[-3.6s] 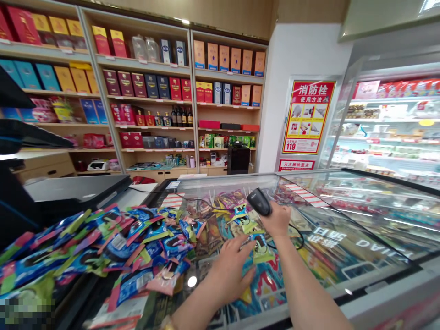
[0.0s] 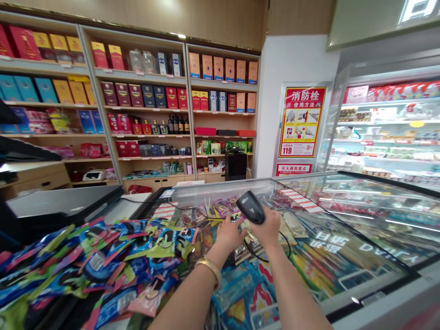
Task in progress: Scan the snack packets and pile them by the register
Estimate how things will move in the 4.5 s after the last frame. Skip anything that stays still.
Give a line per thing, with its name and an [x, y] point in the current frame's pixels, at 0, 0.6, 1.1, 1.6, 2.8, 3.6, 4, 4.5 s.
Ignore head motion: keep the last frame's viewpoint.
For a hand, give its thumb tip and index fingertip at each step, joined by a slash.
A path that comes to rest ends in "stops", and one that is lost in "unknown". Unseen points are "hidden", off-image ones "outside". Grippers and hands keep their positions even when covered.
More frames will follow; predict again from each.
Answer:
black handheld barcode scanner: [251, 208] [246, 210] [229, 225] [226, 228] [244, 212] [245, 211] [245, 213] [229, 230]
blue and green snack packet: [236, 220] [212, 225] [193, 220] [193, 220] [183, 236] hidden hidden hidden
blue and green snack packet: [240, 236] [240, 236] [240, 236] [240, 236] [240, 236] [216, 239] [198, 226] [192, 223]
left hand: [244, 230]/[242, 220] [215, 234]/[213, 218] [191, 222]/[191, 220] [192, 221]/[191, 220] [244, 283]/[244, 245] [222, 240]/[221, 230] [190, 224]/[195, 220] [199, 228]/[194, 213]
right hand: [253, 216]/[253, 213] [248, 219]/[248, 214] [233, 234]/[231, 231] [231, 237]/[230, 235] [246, 221]/[247, 217] [247, 221]/[247, 214] [245, 222]/[246, 217] [228, 238]/[228, 231]

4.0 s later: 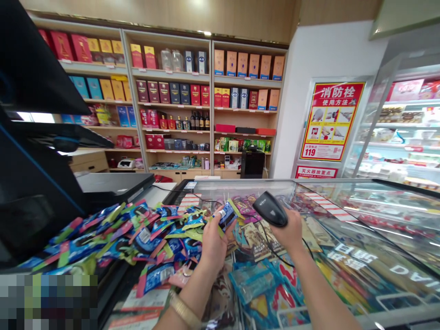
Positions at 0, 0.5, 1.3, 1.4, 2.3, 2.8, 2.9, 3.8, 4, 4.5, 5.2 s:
black handheld barcode scanner: [271, 210] [256, 224] [259, 222] [264, 217] [282, 211] [298, 206] [296, 207] [277, 211] [273, 211] [270, 213] [251, 229]
blue and green snack packet: [226, 216] [221, 212] [217, 211] [206, 207] [198, 219] [198, 219] [198, 219] hidden hidden hidden hidden
blue and green snack packet: hidden hidden hidden hidden hidden hidden hidden hidden [189, 216] [196, 204] [206, 209]
left hand: [219, 213]/[223, 210] [229, 218]/[223, 204] [221, 214]/[216, 198] [210, 212]/[210, 196] [169, 214]/[176, 194] [181, 210]/[184, 196] [186, 210]/[188, 197] [200, 221]/[193, 209] [197, 222]/[195, 210] [197, 209]/[198, 196] [200, 204]/[206, 198]
right hand: [271, 219]/[272, 214] [255, 231]/[255, 225] [258, 229]/[257, 223] [263, 226]/[263, 220] [275, 219]/[284, 216] [284, 212]/[293, 214] [285, 212]/[293, 215] [274, 217]/[277, 213] [271, 219]/[273, 216] [270, 222]/[271, 217] [250, 236]/[250, 229]

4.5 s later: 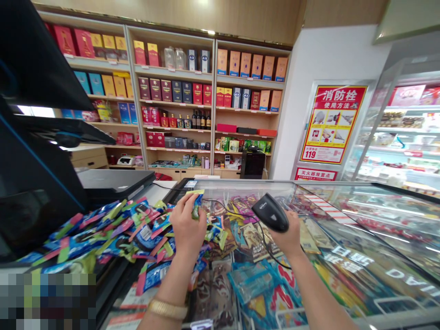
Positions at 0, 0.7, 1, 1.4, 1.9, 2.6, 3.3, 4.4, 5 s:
black handheld barcode scanner: [270, 214] [251, 229] [247, 231] [253, 225] [290, 206] [284, 207] [280, 208] [250, 225] [277, 207]
blue and green snack packet: [197, 203] [208, 208] [212, 209] [213, 204] [269, 249] [265, 265] stops
blue and green snack packet: hidden hidden hidden hidden hidden [221, 220] [200, 208] [208, 207] [234, 220]
left hand: [198, 208]/[199, 195] [202, 203]/[207, 197] [205, 203]/[213, 198] [205, 206]/[212, 197] [264, 254]/[272, 245] [224, 223]/[225, 212] [196, 210]/[201, 206] [212, 206]/[199, 211] [238, 226]/[232, 225]
right hand: [271, 223]/[271, 218] [251, 236]/[251, 229] [245, 239]/[249, 235] [253, 233]/[255, 227] [290, 214]/[293, 214] [284, 216]/[287, 215] [280, 218]/[281, 211] [248, 234]/[251, 231] [280, 217]/[281, 211]

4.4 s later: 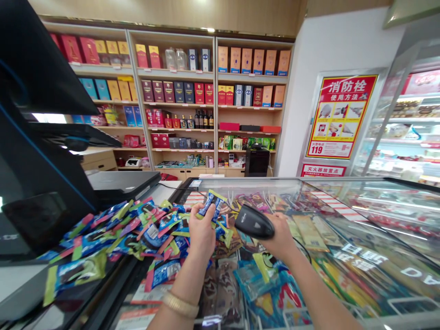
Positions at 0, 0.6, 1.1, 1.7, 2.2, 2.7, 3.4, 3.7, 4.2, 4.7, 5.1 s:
black handheld barcode scanner: [254, 223] [282, 204] [295, 202] [292, 202] [292, 203] [282, 211] [251, 231] [251, 230] [295, 202] stops
blue and green snack packet: [212, 205] [238, 218] [265, 239] [258, 246] [258, 246] [258, 246] hidden hidden hidden hidden hidden
blue and green snack packet: hidden hidden hidden [218, 219] [216, 220] [214, 214] [212, 205] [213, 205] [262, 231] [270, 242] [270, 245]
left hand: [216, 205]/[203, 210] [242, 224]/[236, 223] [274, 264]/[274, 250] [214, 231]/[211, 215] [215, 227]/[214, 212] unknown
right hand: [253, 232]/[255, 229] [285, 215]/[286, 208] [295, 211]/[299, 209] [292, 211]/[295, 209] [291, 212]/[295, 211] [280, 220]/[282, 213] [257, 239]/[254, 234] [256, 239]/[253, 233] [295, 211]/[298, 207] [294, 210]/[298, 209] [292, 212]/[295, 211]

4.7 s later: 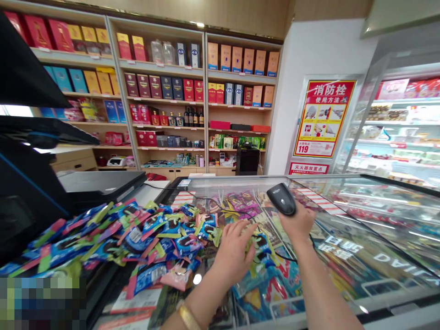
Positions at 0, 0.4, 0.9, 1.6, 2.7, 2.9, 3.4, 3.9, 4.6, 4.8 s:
black handheld barcode scanner: [282, 200] [279, 200] [277, 201] [260, 214] [264, 208] [273, 202] [278, 201] [276, 202] [268, 205] [260, 212]
blue and green snack packet: hidden [205, 221] [204, 219] [201, 207] [216, 213] [232, 222] [250, 236] [238, 234] stops
blue and pink snack packet: hidden hidden hidden hidden [187, 246] [187, 246] [187, 246] [196, 234] [209, 217] [208, 216]
left hand: [249, 244]/[256, 226] [210, 238]/[218, 220] [216, 234]/[219, 218] [208, 203]/[205, 205] [220, 214]/[219, 205] [232, 229]/[234, 213] [251, 249]/[250, 224] [188, 244]/[199, 229] [205, 207]/[208, 209] [202, 208]/[208, 207]
right hand: [281, 208]/[285, 206] [279, 209]/[282, 208] [277, 210]/[280, 208] [260, 221]/[259, 215] [265, 218]/[264, 211] [273, 213]/[275, 206] [277, 211]/[281, 209] [275, 211]/[278, 210] [269, 214]/[270, 209] [261, 220]/[260, 214]

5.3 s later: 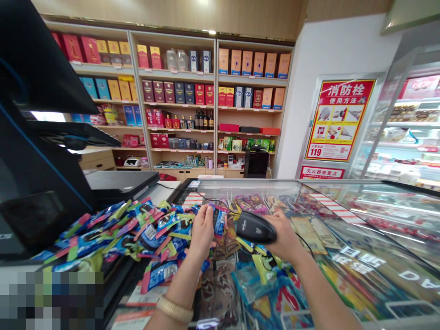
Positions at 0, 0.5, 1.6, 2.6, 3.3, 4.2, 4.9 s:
black handheld barcode scanner: [256, 228] [260, 224] [281, 207] [277, 209] [261, 222] [281, 207] [279, 207]
blue and pink snack packet: [219, 222] [220, 221] [259, 252] stops
blue and pink snack packet: hidden hidden hidden [216, 220] [220, 211] [245, 217] [254, 236]
left hand: [214, 205]/[215, 211] [215, 208]/[218, 210] [225, 230]/[226, 217] [222, 230]/[224, 224] [227, 218]/[219, 205] [242, 228]/[243, 211] [231, 239]/[235, 223]
right hand: [263, 237]/[256, 231] [266, 232]/[263, 226] [280, 216]/[282, 210] [278, 218]/[280, 215] [265, 232]/[262, 226] [281, 217]/[282, 210] [281, 218]/[282, 212]

